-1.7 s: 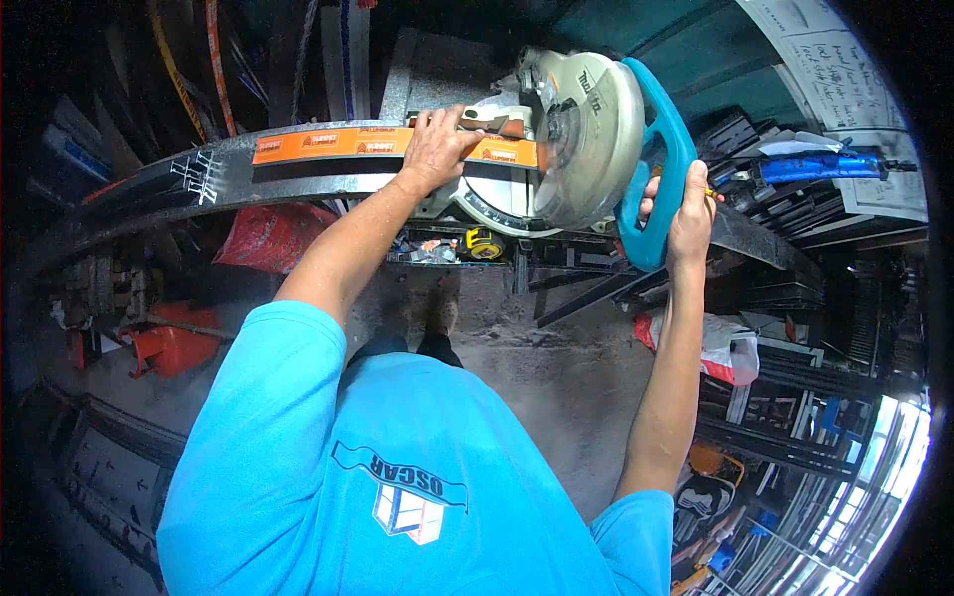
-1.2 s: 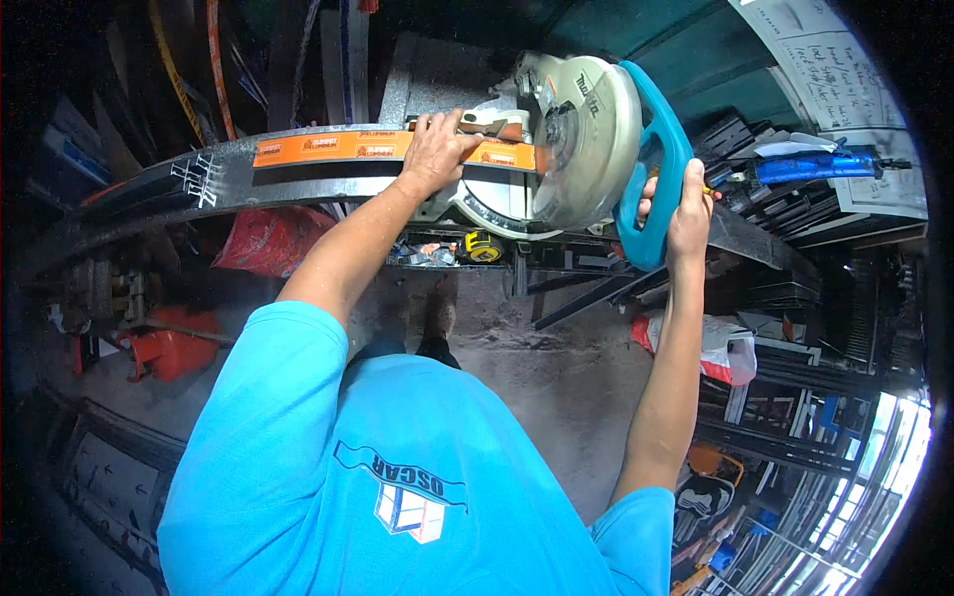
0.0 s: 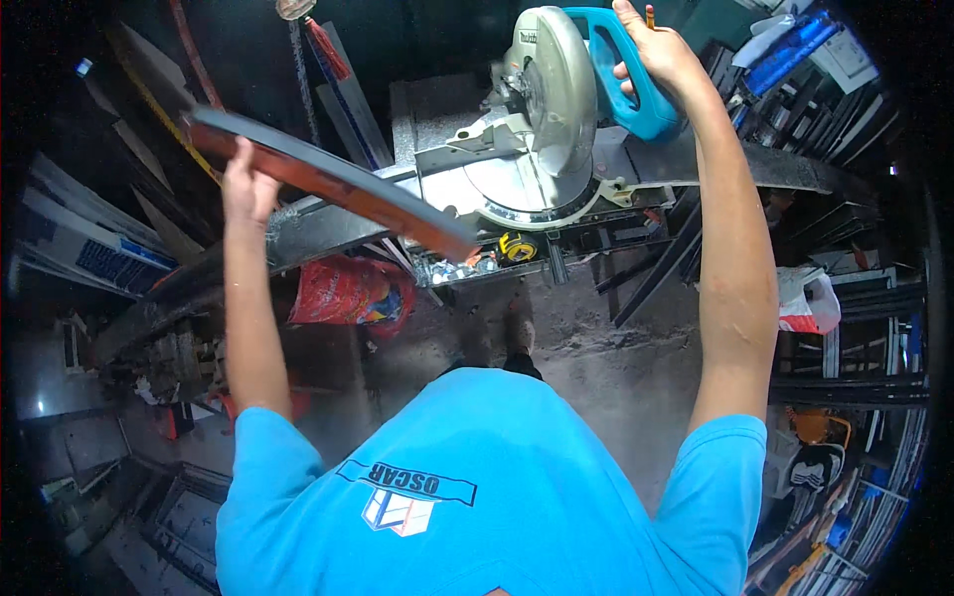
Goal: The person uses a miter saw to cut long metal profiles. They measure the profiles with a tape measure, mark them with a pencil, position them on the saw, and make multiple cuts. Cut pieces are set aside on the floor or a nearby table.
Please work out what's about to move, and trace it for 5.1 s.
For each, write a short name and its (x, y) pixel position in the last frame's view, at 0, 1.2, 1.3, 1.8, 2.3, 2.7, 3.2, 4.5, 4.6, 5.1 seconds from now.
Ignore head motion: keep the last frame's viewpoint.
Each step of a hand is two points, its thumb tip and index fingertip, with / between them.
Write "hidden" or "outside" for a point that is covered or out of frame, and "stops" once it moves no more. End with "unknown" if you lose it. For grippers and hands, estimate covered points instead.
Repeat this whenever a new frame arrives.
dark metal profile with orange film: (331, 182) (405, 180) (417, 178) (422, 174) (423, 172) (422, 172) (421, 172) (426, 178) (419, 182) (418, 182)
miter saw with teal handle: (566, 92) (544, 65) (547, 68) (541, 67) (542, 70) (542, 72) (542, 72) (584, 84) (573, 81) (572, 102)
yellow pencil: (650, 16) hidden hidden hidden hidden hidden hidden hidden hidden (682, 61)
left hand: (236, 139)/(252, 127) (425, 188)/(437, 163) (427, 188)/(441, 162) (422, 188)/(439, 157) (426, 184)/(444, 155) (427, 184)/(447, 154) (426, 185)/(446, 154) (446, 177)/(466, 152) (439, 180)/(460, 154) (448, 176)/(465, 151)
right hand: outside/(611, 44) outside outside outside outside outside outside outside/(622, 8) outside/(614, 11) (648, 45)/(634, 93)

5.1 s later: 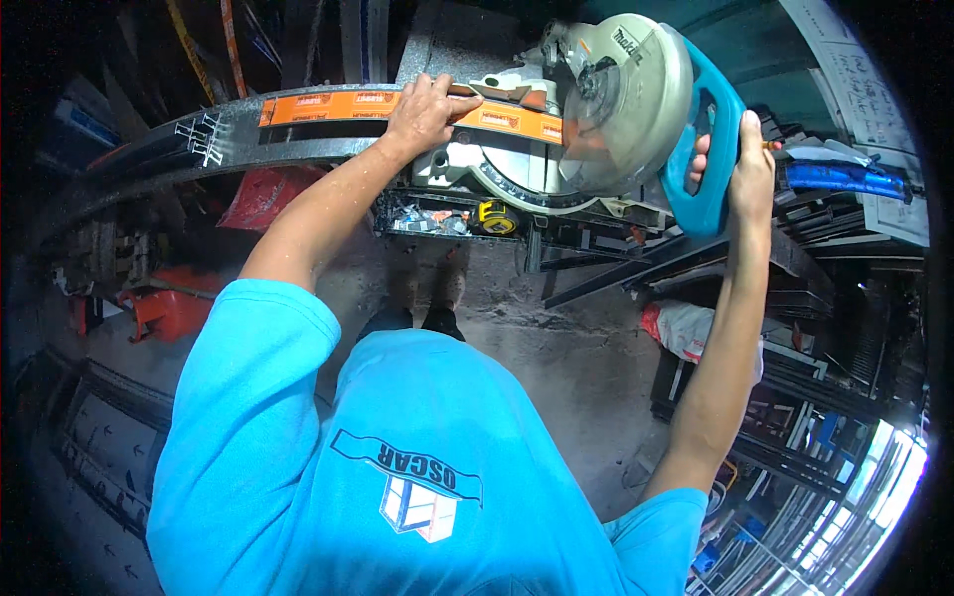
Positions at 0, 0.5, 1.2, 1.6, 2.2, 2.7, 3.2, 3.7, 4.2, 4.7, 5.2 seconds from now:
dark metal profile with orange film: (414, 112) (416, 113) (415, 112) (415, 111) (415, 112) (415, 111) (417, 110) (382, 140) (371, 178) (391, 227) (386, 257)
miter saw with teal handle: (638, 112) (631, 121) (625, 123) (625, 119) (621, 122) (619, 121) (635, 95) (631, 84) (666, 82) stops
yellow pencil: (771, 146) (754, 169) (743, 175) (736, 177) (724, 181) (715, 187) (750, 97) (730, 72) (599, 252) (654, 252) (635, 235)
left hand: (450, 117)/(481, 98) (450, 117)/(482, 98) (448, 117)/(481, 100) (448, 120)/(481, 101) (448, 119)/(481, 99) (449, 119)/(480, 102) (445, 117)/(477, 100) (386, 147)/(403, 108) (372, 182)/(372, 167) (394, 236)/(392, 224) (388, 259)/(386, 250)
right hand: (749, 112)/(705, 140) (740, 139)/(695, 161) (738, 142)/(694, 161) (736, 145)/(693, 164) (729, 149)/(692, 163) (724, 156)/(686, 169) (752, 77)/(711, 107) (747, 64)/(742, 95) (591, 255)/(584, 252) (673, 248)/(655, 256) (655, 236)/(656, 246)

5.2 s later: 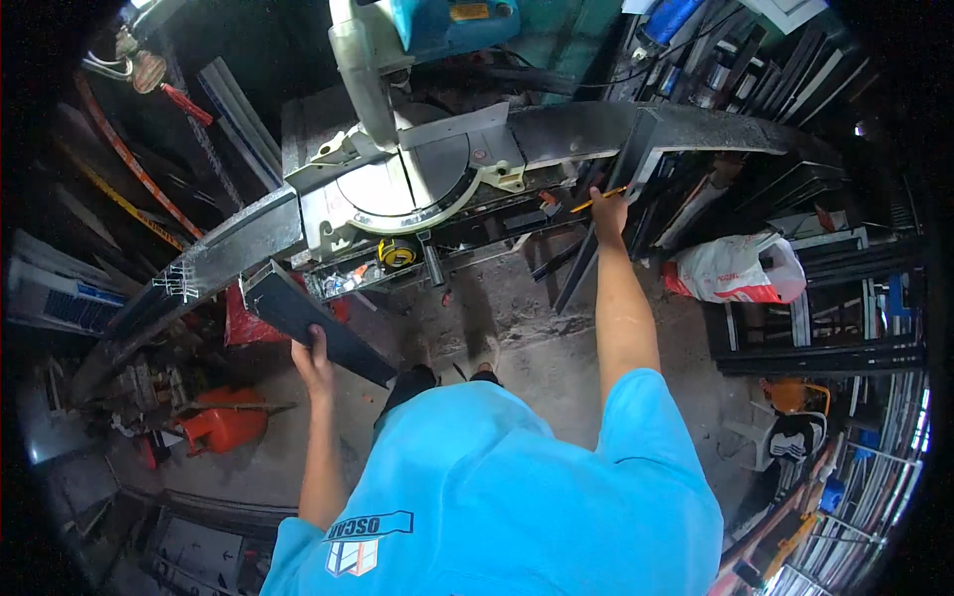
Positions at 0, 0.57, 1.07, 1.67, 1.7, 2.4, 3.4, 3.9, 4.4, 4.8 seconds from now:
dark metal profile with orange film: (316, 325) (384, 324) (388, 315) (447, 327) (453, 335) (442, 369) (458, 332) (497, 353) (449, 401) (443, 408)
yellow pencil: (599, 200) (558, 225) (524, 246) (524, 246) (524, 246) (524, 246) (514, 264) (570, 309) (621, 242) (589, 204)
left hand: (315, 326)/(316, 320) (378, 313)/(375, 308) (384, 303)/(379, 295) (467, 336)/(458, 316) (473, 344)/(463, 320) (466, 336)/(457, 368) (463, 313)/(455, 329) (513, 325)/(494, 339) (464, 358)/(449, 367) (443, 364)/(435, 380)
right hand: (594, 188)/(602, 197) (578, 198)/(562, 211) (579, 203)/(574, 209) (562, 302)/(558, 307) (555, 323)/(552, 325) (523, 352)/(525, 357) (495, 280)/(502, 284) (552, 326)/(551, 327) (596, 230)/(584, 235) (563, 199)/(564, 209)

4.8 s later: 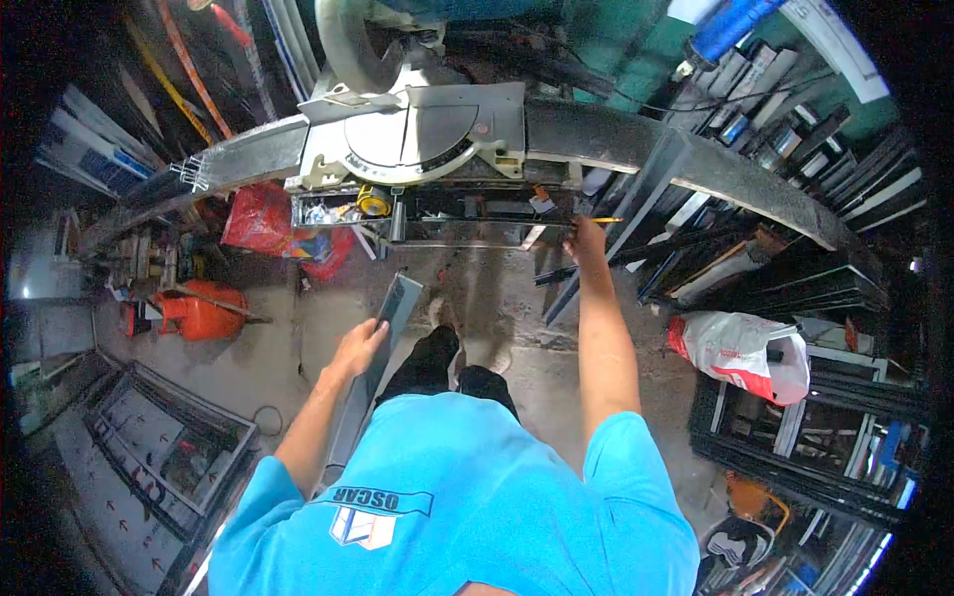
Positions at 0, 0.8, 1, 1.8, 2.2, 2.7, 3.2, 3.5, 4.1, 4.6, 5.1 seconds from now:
dark metal profile with orange film: (373, 365) (355, 358) (348, 342) (330, 326) (347, 304) (366, 312) (380, 293) (368, 255) (425, 251) stops
miter saw with teal handle: (365, 37) (365, 37) (365, 37) (365, 37) (365, 37) (365, 37) (365, 37) (365, 37) (339, 10) (343, 10) outside
yellow pencil: (598, 221) (596, 222) (598, 220) (581, 217) (595, 223) (569, 219) hidden hidden hidden hidden hidden
left hand: (386, 323)/(377, 337) (356, 329)/(357, 325) (350, 317)/(353, 315) (334, 310)/(333, 307) (350, 292)/(349, 288) (364, 306)/(358, 305) (380, 290)/(379, 283) (370, 240)/(366, 228) (426, 213)/(427, 221) (422, 188)/(427, 205) (417, 189)/(422, 213)
right hand: (574, 208)/(573, 219) (591, 212)/(585, 213) (611, 215)/(606, 223) (588, 208)/(586, 218) (619, 222)/(609, 223) (580, 209)/(582, 211) (581, 223)/(581, 222) (413, 150)/(424, 119) (348, 10)/outside outside outside

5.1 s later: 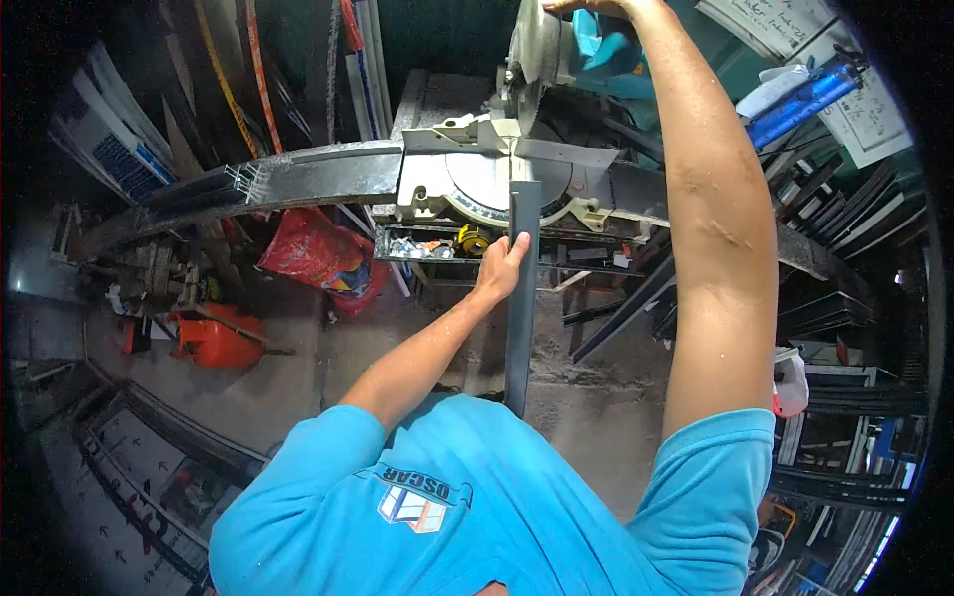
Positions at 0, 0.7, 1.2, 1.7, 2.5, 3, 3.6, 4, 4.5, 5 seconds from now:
miter saw with teal handle: (546, 48) (542, 77) (548, 89) (547, 101) (545, 108) stops
right hand: (554, 11)/(583, 12) (550, 47)/(591, 14) (548, 70)/(601, 37) (546, 88)/(600, 48) (536, 105)/(606, 60) (538, 108)/(608, 62) (537, 111)/(609, 64) (540, 115)/(611, 66) (535, 121)/(608, 75) (537, 126)/(608, 78)

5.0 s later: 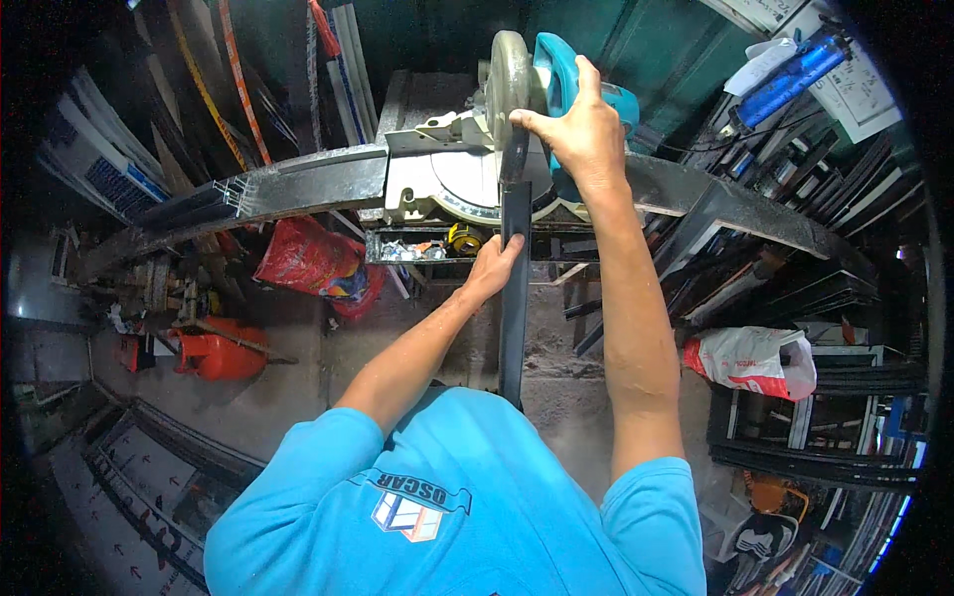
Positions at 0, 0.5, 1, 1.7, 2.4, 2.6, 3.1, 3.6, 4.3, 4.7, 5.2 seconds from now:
dark metal profile with orange film: (514, 289) (514, 289) (514, 289) (515, 289) (514, 289) (514, 289) (509, 289) (422, 294) (487, 304) (487, 279) (518, 280)
miter saw with teal handle: (520, 104) (520, 107) (520, 107) (522, 108) (522, 108) (521, 108) (508, 87) (519, 86) (526, 60) (526, 60) (525, 52)
left hand: (520, 235)/(514, 248) (520, 235)/(515, 251) (520, 234)/(513, 251) (521, 234)/(515, 248) (520, 232)/(513, 252) (520, 233)/(513, 251) (508, 232)/(508, 249) (338, 250)/(365, 242) (435, 295)/(445, 325) (506, 288)/(495, 266) (521, 255)/(520, 255)
right hand: (516, 118)/(585, 63) (513, 122)/(583, 68) (513, 125)/(584, 72) (516, 131)/(587, 76) (515, 134)/(584, 78) (515, 134)/(585, 77) (504, 78)/(567, 33) (514, 85)/(528, 39) (470, 320)/(484, 289) (492, 293)/(503, 244) (510, 113)/(517, 27)

